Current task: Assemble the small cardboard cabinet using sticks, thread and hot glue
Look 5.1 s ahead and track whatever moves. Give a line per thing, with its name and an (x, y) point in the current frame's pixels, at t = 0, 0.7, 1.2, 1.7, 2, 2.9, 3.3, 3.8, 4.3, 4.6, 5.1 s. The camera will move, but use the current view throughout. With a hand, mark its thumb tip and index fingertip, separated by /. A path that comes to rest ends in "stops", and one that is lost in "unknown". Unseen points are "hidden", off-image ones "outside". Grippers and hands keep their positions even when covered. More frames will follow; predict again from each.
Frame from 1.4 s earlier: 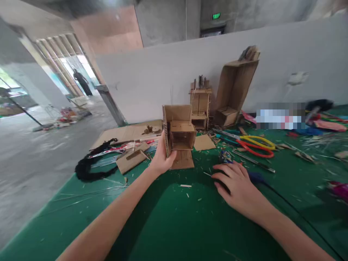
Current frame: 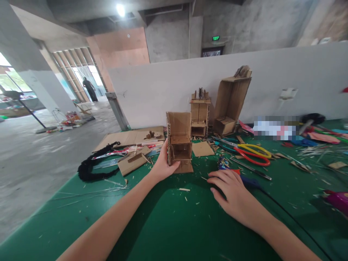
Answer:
small open cardboard cabinet with inner box: (180, 143) (177, 143) (172, 144) (166, 145) (172, 154) (178, 159) (177, 159) (178, 160) (166, 153) (174, 154) (177, 153)
square cardboard panel with holes: (202, 149) (202, 149) (202, 149) (202, 149) (202, 149) (202, 149) (202, 149) (202, 149) (202, 149) (202, 149) (194, 151)
right hand: (213, 187)/(207, 183) (209, 187)/(202, 174) (192, 169)/(201, 184) (191, 173)/(186, 168) (200, 176)/(196, 178) (202, 174)/(203, 179) (199, 171)/(203, 179) (243, 179)/(235, 172) (262, 181)/(252, 173) (209, 156)/(214, 153) (201, 155)/(201, 155)

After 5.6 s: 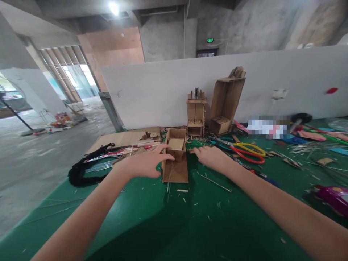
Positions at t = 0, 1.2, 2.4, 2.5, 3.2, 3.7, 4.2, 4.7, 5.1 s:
small open cardboard cabinet with inner box: (176, 154) (182, 151) stops
square cardboard panel with holes: (193, 151) (212, 154) (190, 190) (192, 189) (184, 186) (188, 185) hidden (169, 150) (166, 163)
long thin pointed stick: (215, 183) (215, 183) hidden hidden hidden hidden hidden (212, 179) (202, 167)
left hand: (157, 170)/(172, 155) (176, 175)/(185, 164) (178, 166)/(181, 164) (179, 164)/(181, 164) (176, 161)/(187, 161) (176, 160)/(186, 162) (185, 167)/(187, 165) (167, 153)/(162, 145) (163, 165)/(152, 145)
right hand: (201, 156)/(198, 153) (212, 152)/(210, 141) (193, 174)/(192, 175) (194, 172)/(193, 172) (192, 168)/(193, 168) (192, 171)/(192, 169) (206, 173)/(200, 173) (219, 180)/(217, 180) (208, 171)/(204, 170)

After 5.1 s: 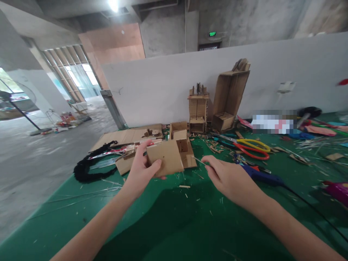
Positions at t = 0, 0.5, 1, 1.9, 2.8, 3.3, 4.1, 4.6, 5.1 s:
small open cardboard cabinet with inner box: (183, 145) (183, 145) (183, 145) (183, 145) (181, 145) (188, 156) (201, 168) stops
square cardboard panel with holes: (165, 158) (185, 194) (206, 218) (187, 193) (174, 211) (163, 222) (193, 139) (172, 136) (179, 138)
long thin pointed stick: (203, 163) (212, 163) (216, 173) (193, 188) hidden hidden hidden hidden hidden
left hand: (164, 161)/(152, 142) (188, 221)/(178, 183) (206, 241)/(196, 207) (178, 202)/(178, 188) (171, 153)/(171, 153) (163, 152)/(168, 149) (165, 155)/(167, 146) (160, 169)/(162, 152) (161, 156)/(158, 143)
right hand: (209, 167)/(205, 166) (218, 150)/(215, 156) (214, 161)/(223, 181) (197, 196)/(193, 193) (189, 224)/(188, 216) (171, 251)/(153, 232) (197, 142)/(198, 132) (175, 142)/(177, 131) (185, 148)/(183, 136)

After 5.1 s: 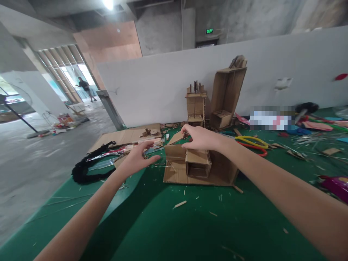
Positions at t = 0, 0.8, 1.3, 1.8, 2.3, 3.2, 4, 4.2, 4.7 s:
square cardboard panel with holes: (177, 137) (183, 137) (176, 138) (150, 149) (140, 161) (147, 159) stops
long thin pointed stick: hidden hidden hidden hidden (156, 152) (159, 167) stops
left hand: (160, 155)/(156, 143) (190, 166)/(189, 160) (178, 158)/(182, 153) (156, 164)/(154, 124) (145, 174)/(146, 143) (150, 169)/(151, 142) stops
right hand: (184, 147)/(181, 135) (184, 146)/(183, 137) (182, 139)/(181, 136) (155, 152)/(149, 148) (159, 153)/(154, 156) (168, 174)/(160, 171) (168, 174)/(160, 173) (168, 174)/(160, 172) (168, 173)/(159, 170)

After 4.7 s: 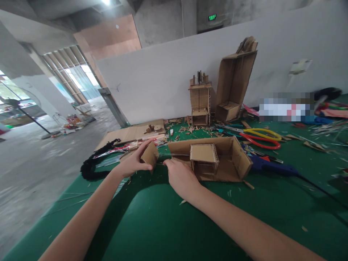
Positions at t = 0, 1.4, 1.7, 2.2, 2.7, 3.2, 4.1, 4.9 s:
square cardboard panel with holes: (150, 155) (149, 155) (149, 155) (149, 155) (149, 155) (140, 152) (204, 216) (208, 213)
long thin pointed stick: (162, 162) (159, 156) (158, 155) (159, 156) (156, 154) (157, 157) (221, 166) (211, 179)
left hand: (154, 165)/(154, 140) (154, 167)/(154, 139) (154, 166)/(154, 139) (153, 166)/(154, 140) (153, 166)/(154, 140) (144, 157)/(144, 136) (200, 200)/(192, 184) (209, 235)/(205, 195)
right hand: (173, 169)/(164, 166) (167, 160)/(159, 156) (167, 158)/(158, 155) (166, 157)/(158, 159) (161, 159)/(156, 161) (165, 162)/(159, 161) (217, 154)/(224, 181) (205, 167)/(208, 185)

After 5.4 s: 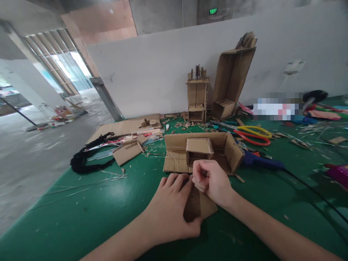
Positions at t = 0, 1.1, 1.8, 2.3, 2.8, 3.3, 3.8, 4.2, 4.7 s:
square cardboard panel with holes: (200, 204) (200, 203) (198, 203) (186, 200) (162, 160) (162, 163) (159, 159) (157, 153) (138, 144)
long thin pointed stick: (203, 174) (207, 172) (205, 174) (188, 169) (174, 164) (177, 164) (171, 159) (167, 154) (160, 166)
left hand: (201, 223)/(198, 189) (199, 222)/(197, 183) (199, 223)/(197, 185) (186, 189)/(186, 172) (162, 162)/(166, 152) (161, 164)/(166, 153) (157, 161)/(163, 153) (153, 156)/(155, 149) (129, 141)/(127, 137)
right hand: (198, 163)/(200, 180) (203, 162)/(204, 179) (200, 163)/(202, 179) (201, 176)/(191, 185) (182, 174)/(174, 165) (179, 161)/(177, 165) (177, 167)/(166, 161) (168, 153)/(167, 158) (175, 183)/(163, 169)

